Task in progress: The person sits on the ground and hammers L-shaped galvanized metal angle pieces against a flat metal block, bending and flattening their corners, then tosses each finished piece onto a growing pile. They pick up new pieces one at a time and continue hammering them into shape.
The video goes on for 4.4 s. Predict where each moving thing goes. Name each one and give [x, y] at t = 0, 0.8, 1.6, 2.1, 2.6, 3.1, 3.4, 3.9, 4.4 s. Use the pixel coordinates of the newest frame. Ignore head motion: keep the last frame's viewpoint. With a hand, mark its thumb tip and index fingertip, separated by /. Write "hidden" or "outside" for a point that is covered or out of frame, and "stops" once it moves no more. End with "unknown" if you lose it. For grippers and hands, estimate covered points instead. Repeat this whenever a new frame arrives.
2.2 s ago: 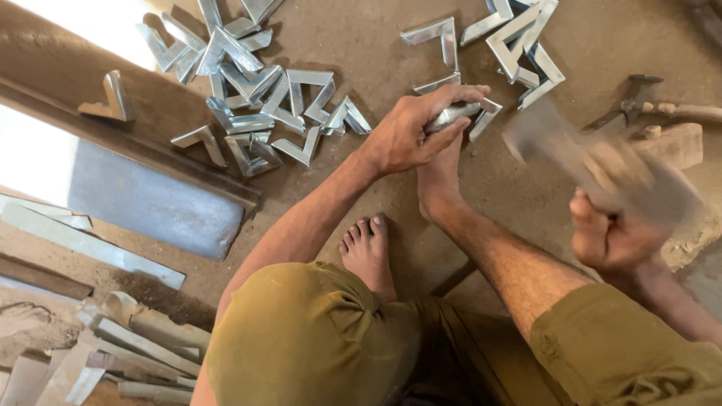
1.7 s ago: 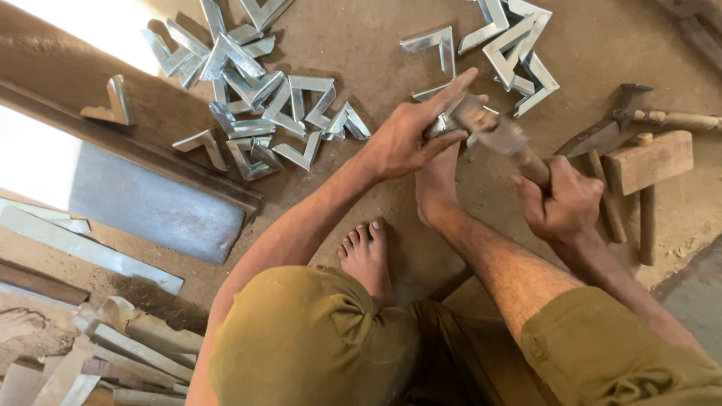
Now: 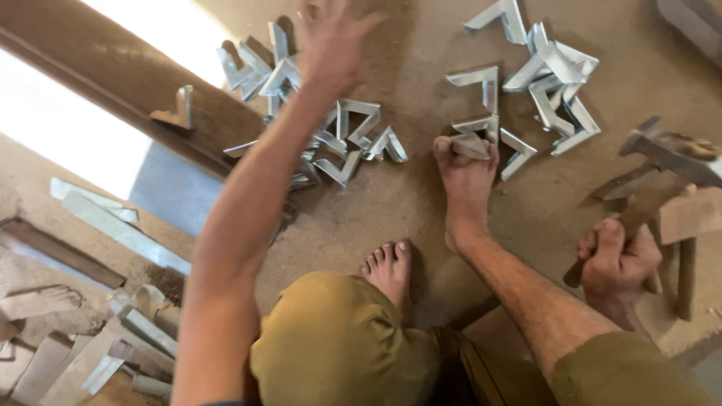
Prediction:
wooden-handled steel hammer: [660, 175] [643, 186] [561, 277] [710, 190] [601, 254] [575, 165] [667, 161] [617, 174] [611, 177]
L-shaped galvanized metal piece: hidden [489, 152] [486, 153] [479, 161] [492, 150] [491, 149] [519, 81] hidden hidden
L-shaped galvanized metal piece: [387, 142] [387, 142] [387, 142] [387, 142] [387, 142] [387, 142] [387, 142] [428, 136] [474, 184]
left hand: [359, 52]/outside [496, 172]/[504, 119] [490, 171]/[504, 136] [501, 184]/[505, 153] [502, 166]/[515, 131] [502, 167]/[513, 105] [430, 95]/[414, 80] [418, 146]/[418, 125] [487, 182]/[488, 158]
right hand: [440, 140]/[443, 152] [456, 158]/[464, 143] [460, 163]/[463, 154] [460, 172]/[481, 155] [462, 153]/[478, 134] [463, 166]/[474, 149] [446, 143]/[454, 145] [446, 155]/[449, 133] [452, 169]/[456, 158]

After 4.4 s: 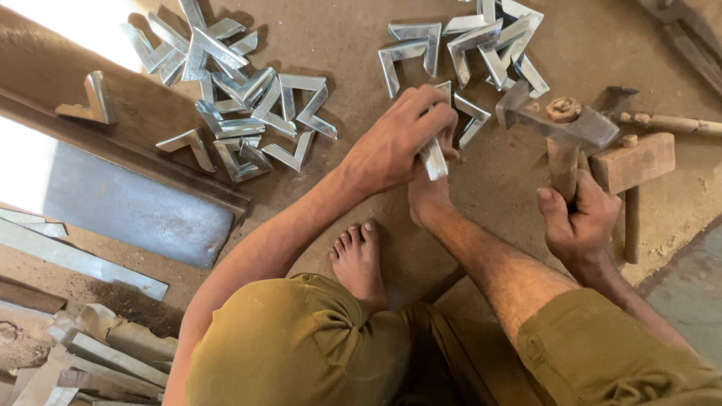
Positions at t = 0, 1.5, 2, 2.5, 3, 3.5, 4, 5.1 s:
wooden-handled steel hammer: [562, 135] [488, 137] [585, 133] [494, 134] [518, 194] [609, 120] [576, 117] [470, 155]
L-shaped galvanized metal piece: [432, 156] [431, 123] [432, 123] [433, 123] [445, 120] [497, 65] hidden hidden
L-shaped galvanized metal piece: [311, 114] [311, 114] [311, 114] [311, 114] [311, 114] [317, 116] [446, 123] [437, 116]
left hand: [446, 152]/[445, 127] [446, 133]/[455, 92] [442, 148]/[446, 100] [456, 138]/[462, 108] [453, 140]/[472, 91] [337, 94]/[313, 79] [441, 137]/[435, 103] [442, 134]/[453, 87]
right hand: [411, 142]/[414, 130] [419, 128]/[429, 110] [411, 143]/[417, 115] [411, 128]/[424, 111] [415, 130]/[430, 111] [400, 117]/[406, 114] [410, 133]/[417, 115] [412, 135]/[412, 122]

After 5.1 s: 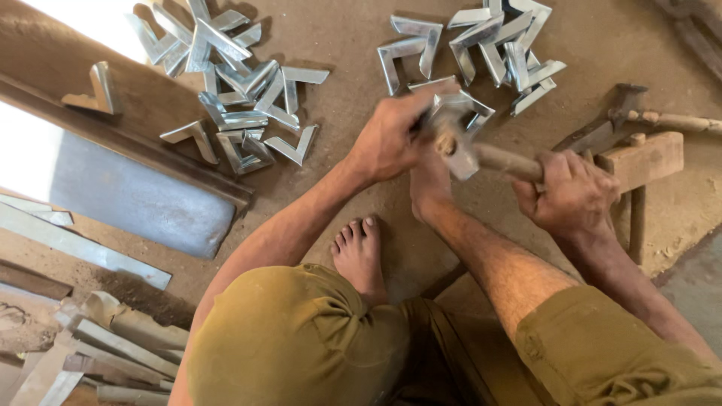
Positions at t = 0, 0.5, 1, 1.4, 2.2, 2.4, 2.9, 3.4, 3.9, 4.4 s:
wooden-handled steel hammer: [474, 152] [673, 226] [486, 137] [555, 125] [574, 156] [563, 161] [566, 139] [673, 232] [499, 130] [577, 120]
L-shaped galvanized metal piece: [440, 111] [442, 116] [433, 109] [469, 103] hidden hidden hidden hidden hidden hidden
L-shaped galvanized metal piece: [294, 78] [294, 78] [294, 78] [294, 78] [435, 74] [342, 31] [379, 72] [444, 112] [437, 114] [437, 121]
left hand: [445, 129]/[457, 82] [466, 131]/[464, 107] [459, 128]/[472, 91] [494, 135]/[506, 34] [421, 91]/[437, 76] [350, 61]/[346, 42] [375, 97]/[366, 65] [451, 131]/[460, 92] [442, 129]/[456, 87] [456, 155]/[463, 114]
right hand: [415, 131]/[416, 118] [411, 127]/[432, 109] [412, 129]/[432, 112] [414, 123]/[423, 113] [405, 125]/[414, 99] [395, 111]/[406, 116] [399, 113]/[402, 103] [416, 124]/[427, 108] [426, 126]/[437, 111] [422, 129]/[435, 108]

